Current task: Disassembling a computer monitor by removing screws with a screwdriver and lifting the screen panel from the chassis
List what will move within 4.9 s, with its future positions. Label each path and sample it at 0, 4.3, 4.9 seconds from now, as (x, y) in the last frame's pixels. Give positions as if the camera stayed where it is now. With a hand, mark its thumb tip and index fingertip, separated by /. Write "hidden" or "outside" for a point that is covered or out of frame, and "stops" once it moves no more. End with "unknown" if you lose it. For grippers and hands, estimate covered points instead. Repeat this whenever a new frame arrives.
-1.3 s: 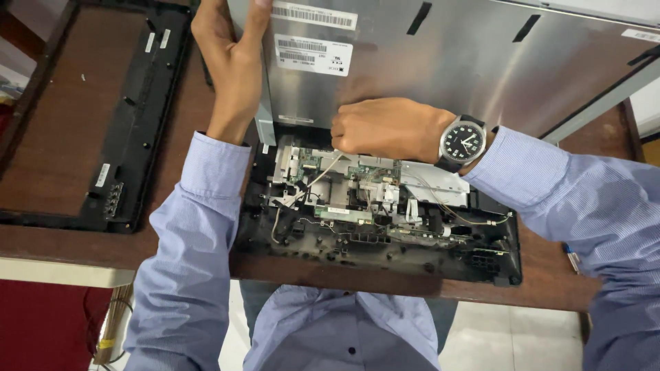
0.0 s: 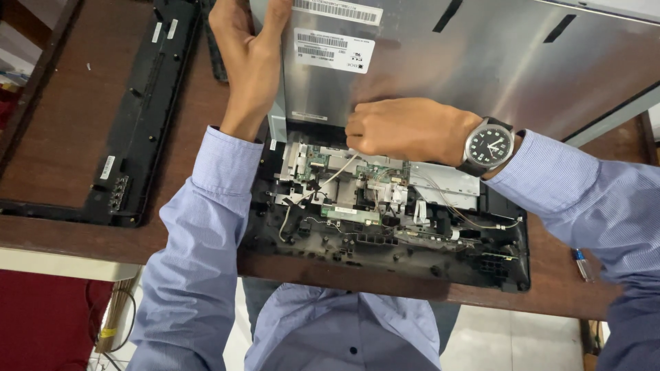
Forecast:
silver LCD screen panel: (459, 64) (457, 69) (409, 43)
grey display cable with yellow-tipped connector: (346, 165) (416, 243) (416, 243)
left hand: outside (306, 32)/outside (274, 52)/(251, 4)
right hand: (369, 138)/(376, 147) (623, 147)/outside outside

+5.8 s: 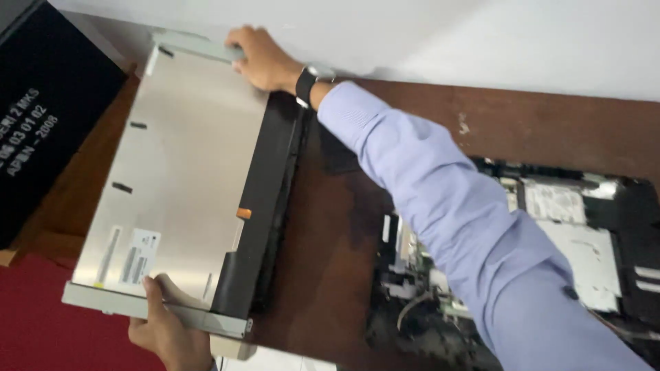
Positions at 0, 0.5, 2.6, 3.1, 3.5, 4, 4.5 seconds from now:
silver LCD screen panel: (186, 185) (189, 197) (294, 196) stops
bundle of thin multicolored wires: (619, 332) (619, 332) (619, 332) (619, 332) (619, 332) (619, 332) (597, 300)
left hand: (144, 281)/(151, 306) (148, 282)/(132, 304) (347, 232)/(350, 221) (418, 200)/(414, 199) (405, 194)/(399, 201) (414, 197)/(410, 197) (522, 259)/(557, 236)
right hand: (232, 64)/(223, 45) (231, 95)/(239, 83) unknown

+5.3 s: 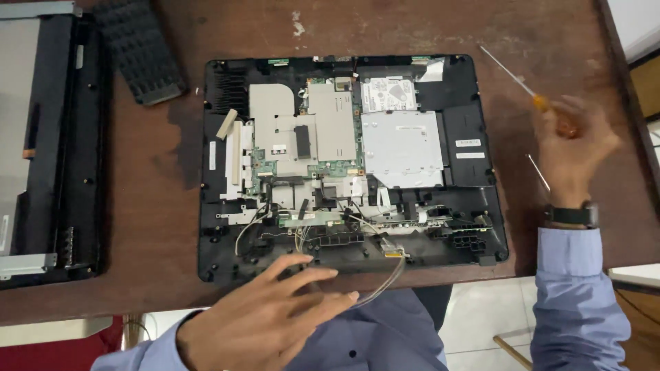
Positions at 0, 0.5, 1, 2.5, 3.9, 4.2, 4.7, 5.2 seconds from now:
orange-handled screwdriver: (536, 100) (591, 40) (410, 37) (382, 22) (367, 3) (368, 12) (379, 11) (378, 5)
bundle of thin multicolored wires: (377, 293) (284, 271) (294, 259) stops
left hand: (320, 326)/(355, 298) outside/(360, 368) (364, 139)/(372, 132) (359, 142)/(363, 140) stops
right hand: (550, 108)/(562, 95) outside/(633, 30) (396, 56)/(423, 0) (390, 50)/(416, 30) (396, 77)/(407, 41) (400, 74)/(411, 47) (399, 69)/(411, 52) (404, 68)/(415, 49)

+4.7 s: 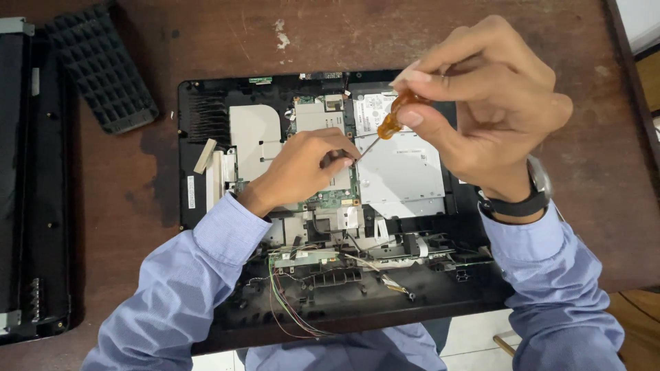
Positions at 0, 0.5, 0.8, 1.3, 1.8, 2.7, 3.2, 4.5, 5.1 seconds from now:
left hand: (347, 161)/(357, 161) (350, 162)/(359, 159) (348, 161)/(358, 160) (342, 155)/(354, 143) (342, 151)/(350, 148) stops
right hand: (401, 109)/(415, 88) (407, 108)/(419, 84) (409, 93)/(418, 80) (408, 103)/(425, 82) (412, 104)/(419, 89) (421, 89)/(425, 77) (411, 108)/(425, 86) (401, 105)/(419, 89) (411, 90)/(416, 73)

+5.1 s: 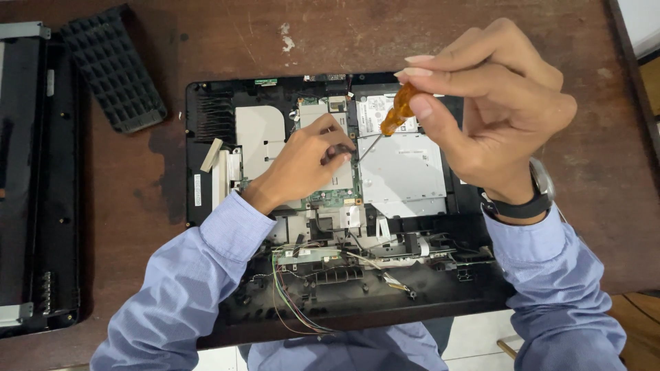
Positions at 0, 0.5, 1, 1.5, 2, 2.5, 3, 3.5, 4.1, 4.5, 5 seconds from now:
right hand: (411, 91)/(416, 75) (415, 109)/(417, 97) (393, 106)/(418, 99) (406, 91)/(414, 74) (402, 113)/(416, 98) (401, 110)/(425, 119) (406, 99)/(431, 118) (418, 102)/(426, 99) (399, 110)/(420, 110) (418, 97)/(426, 96) (418, 95)/(428, 94)

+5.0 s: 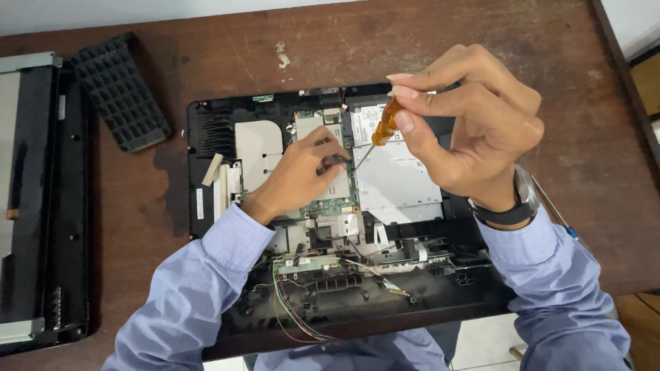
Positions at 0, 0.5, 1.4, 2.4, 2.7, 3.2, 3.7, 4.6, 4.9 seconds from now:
right hand: (399, 105)/(409, 103) (399, 105)/(409, 103) (390, 135)/(398, 119) (407, 105)/(414, 110) (404, 97)/(425, 112) (394, 98)/(406, 96) (406, 102)/(407, 99) stops

